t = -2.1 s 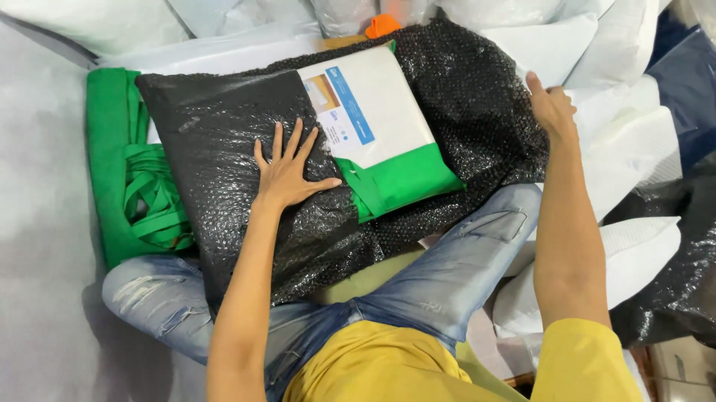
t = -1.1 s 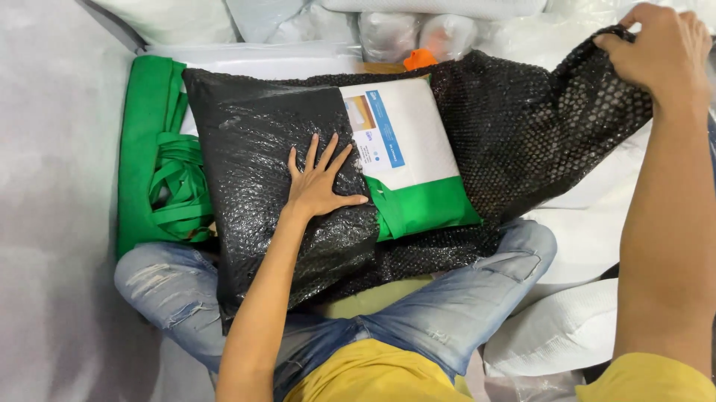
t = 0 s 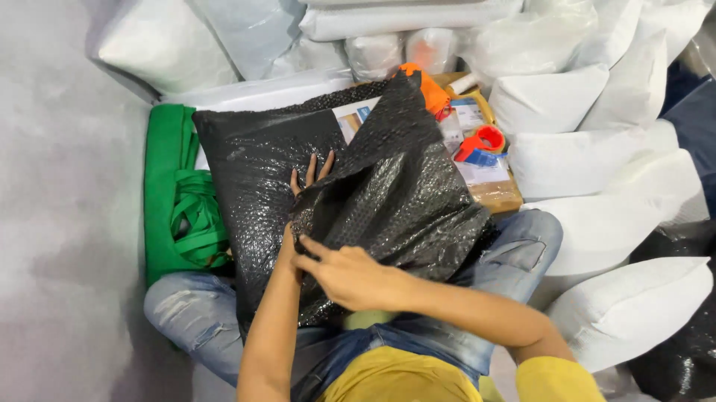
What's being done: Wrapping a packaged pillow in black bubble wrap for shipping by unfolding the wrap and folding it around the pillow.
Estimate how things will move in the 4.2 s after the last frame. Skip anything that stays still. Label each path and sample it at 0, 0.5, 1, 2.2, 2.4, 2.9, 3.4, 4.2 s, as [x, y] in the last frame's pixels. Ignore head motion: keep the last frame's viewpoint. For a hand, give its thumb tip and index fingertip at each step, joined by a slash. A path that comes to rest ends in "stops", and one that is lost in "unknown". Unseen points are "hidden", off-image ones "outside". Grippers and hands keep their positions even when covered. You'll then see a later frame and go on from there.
black bubble wrap sheet: [347, 201] [346, 196] [351, 198] [345, 198] [340, 193] [343, 186] [340, 185] [361, 189]
left hand: [343, 195]/[344, 162] [340, 184]/[322, 152] [295, 152]/[278, 142] [253, 138]/[237, 118] [326, 119]/[318, 99] [354, 123]/[340, 111] [355, 123]/[342, 111] [415, 100]/[396, 105]
right hand: [331, 275]/[297, 259] [320, 293]/[301, 272] [314, 290]/[300, 278] [418, 274]/[412, 258] [472, 262]/[479, 235] [474, 245]/[491, 228] [512, 249]/[514, 238] [396, 199]/[404, 166]

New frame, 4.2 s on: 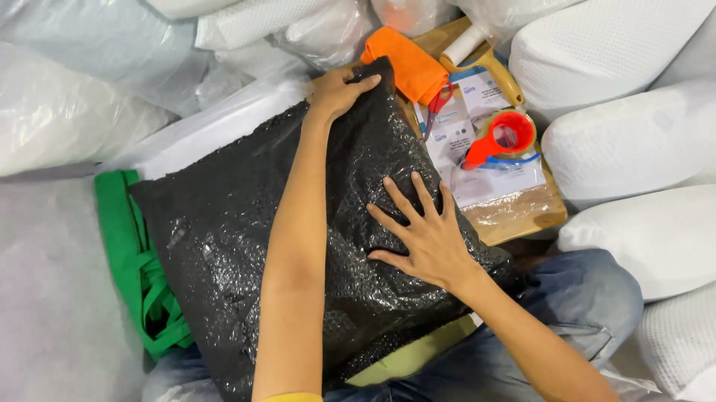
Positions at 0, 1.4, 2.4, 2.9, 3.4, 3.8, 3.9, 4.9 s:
black bubble wrap sheet: [330, 234] [328, 231] [325, 233] [332, 222] [319, 247] [328, 279] [330, 276] [319, 289]
left hand: [378, 80]/[358, 86] [309, 96]/[298, 115] [228, 146]/[218, 147] [222, 133]/[218, 135] [185, 241]/[178, 226] [250, 326]/[228, 290] [253, 324]/[229, 287] [245, 275]/[241, 276]
right hand: [370, 254]/[372, 205] [347, 274]/[341, 228] [342, 288]/[336, 236] [312, 348]/[289, 302] [298, 363]/[276, 317] [259, 339]/[266, 309] [263, 334]/[266, 310] [261, 388]/[258, 342]

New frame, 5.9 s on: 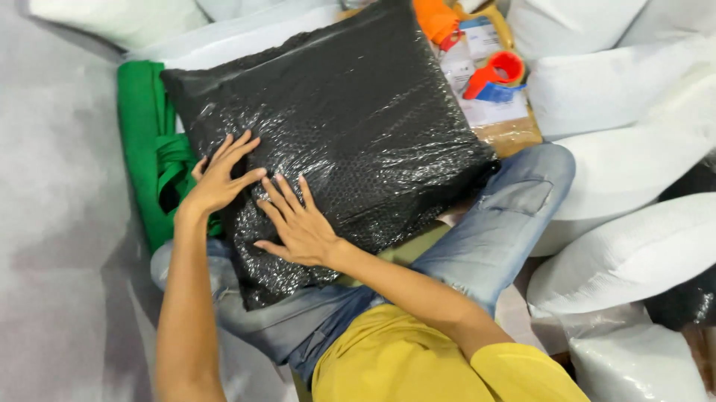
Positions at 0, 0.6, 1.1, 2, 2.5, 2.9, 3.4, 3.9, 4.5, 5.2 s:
black bubble wrap sheet: [330, 151] [323, 151] [322, 139] [313, 132] [310, 141] [307, 139] [311, 137] [311, 138] [310, 140] [302, 145]
small piece of clear tape: hidden hidden hidden [481, 65] [481, 65] [491, 44] [492, 42] [496, 41] [521, 49] [551, 58]
left hand: [265, 175]/[259, 143] [264, 192]/[253, 148] [265, 184]/[257, 141] [261, 194]/[253, 152] [261, 200]/[252, 159] [260, 200]/[250, 159] [259, 200]/[250, 160] [258, 200]/[249, 160] [260, 200]/[251, 160] [248, 222]/[234, 178]
right hand: [258, 243]/[261, 199] [503, 83]/[511, 76] [513, 55]/[514, 53] [482, 60]/[481, 59] [482, 60]/[482, 56] [484, 51]/[486, 45] [484, 48]/[486, 46] [487, 44]/[489, 43] [472, 38]/[480, 61] [542, 63]/[536, 60]

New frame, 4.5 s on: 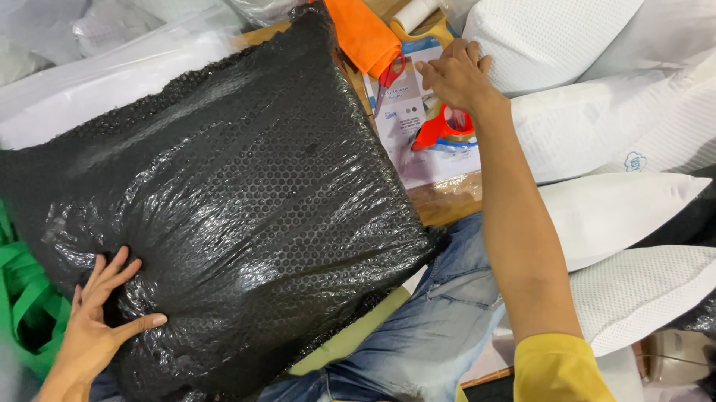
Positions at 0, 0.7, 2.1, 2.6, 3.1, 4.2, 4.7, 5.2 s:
black bubble wrap sheet: [224, 218] [220, 203] [205, 200] [234, 184] [271, 199] [234, 259] [229, 247] [223, 246]
small piece of clear tape: [482, 83] [517, 94] [504, 91] [508, 91] [500, 80] [119, 299] [125, 287] [134, 288]
left hand: [164, 327]/[143, 270] [160, 334]/[129, 280] [65, 266]/[76, 250] [166, 304]/[130, 257] [194, 297]/[154, 240] [199, 319]/[144, 248] [202, 308]/[151, 244] [201, 310]/[155, 250]
right hand: [421, 66]/[433, 90] [507, 101]/[500, 94] [507, 96]/[505, 94] [505, 94]/[510, 92] [501, 86]/[509, 80] [144, 306]/[133, 300] [140, 283]/[139, 287] [145, 285]/[147, 283]

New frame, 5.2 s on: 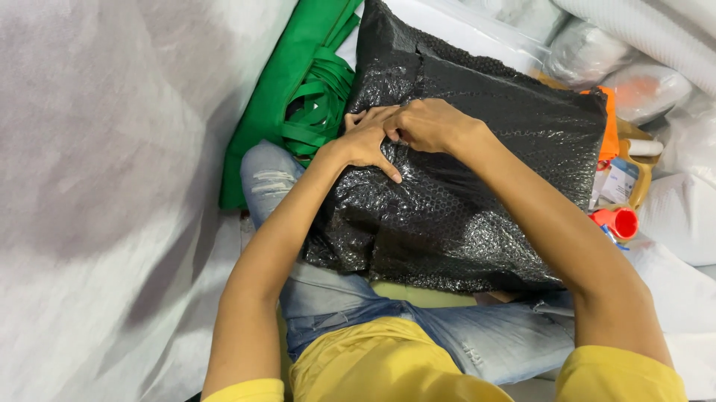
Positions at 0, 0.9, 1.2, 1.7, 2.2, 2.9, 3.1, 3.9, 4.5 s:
black bubble wrap sheet: [459, 162] [455, 161] [460, 167] [476, 172] stops
small piece of clear tape: [395, 134] [404, 131] [420, 130] [423, 152] [430, 133] [427, 132] [423, 134] [421, 145] [421, 142]
left hand: [404, 182]/[401, 128] [403, 183]/[400, 124] [397, 183]/[409, 124] [421, 143]/[413, 138] [418, 134]/[413, 130] [414, 134]/[412, 110] [412, 165]/[416, 124] stops
right hand: [404, 138]/[404, 139] [418, 142]/[395, 120] [425, 143]/[422, 113] [422, 156]/[429, 126] [424, 148]/[424, 133] [428, 135]/[424, 137] [423, 134]/[420, 138] [423, 147]/[423, 150] [422, 143]/[426, 150]

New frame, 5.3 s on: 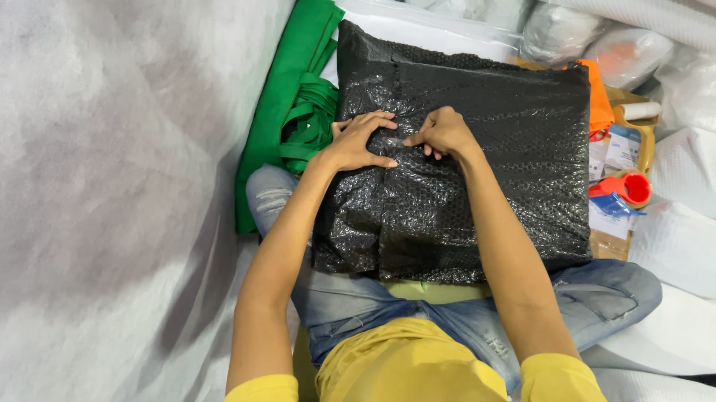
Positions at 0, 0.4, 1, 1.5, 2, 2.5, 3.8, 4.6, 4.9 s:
black bubble wrap sheet: [456, 165] [457, 166] [474, 176] [461, 178] [460, 176] [473, 171] [476, 145] [465, 148] [471, 152]
small piece of clear tape: [397, 142] [398, 143] [419, 150] stops
left hand: [395, 166]/[394, 129] [395, 161]/[395, 127] [319, 150]/[320, 145] [335, 172]/[324, 164] [350, 217]/[329, 192] [356, 220]/[335, 186] [327, 183]/[327, 159] [326, 195]/[325, 190] [328, 197]/[317, 173]
right hand: [412, 142]/[423, 139] [409, 151]/[401, 138] [588, 203]/[602, 199] [569, 227]/[583, 220] [553, 241]/[572, 240] [558, 245]/[572, 238] [563, 245]/[601, 239] [366, 199]/[365, 182] [362, 194]/[358, 190]

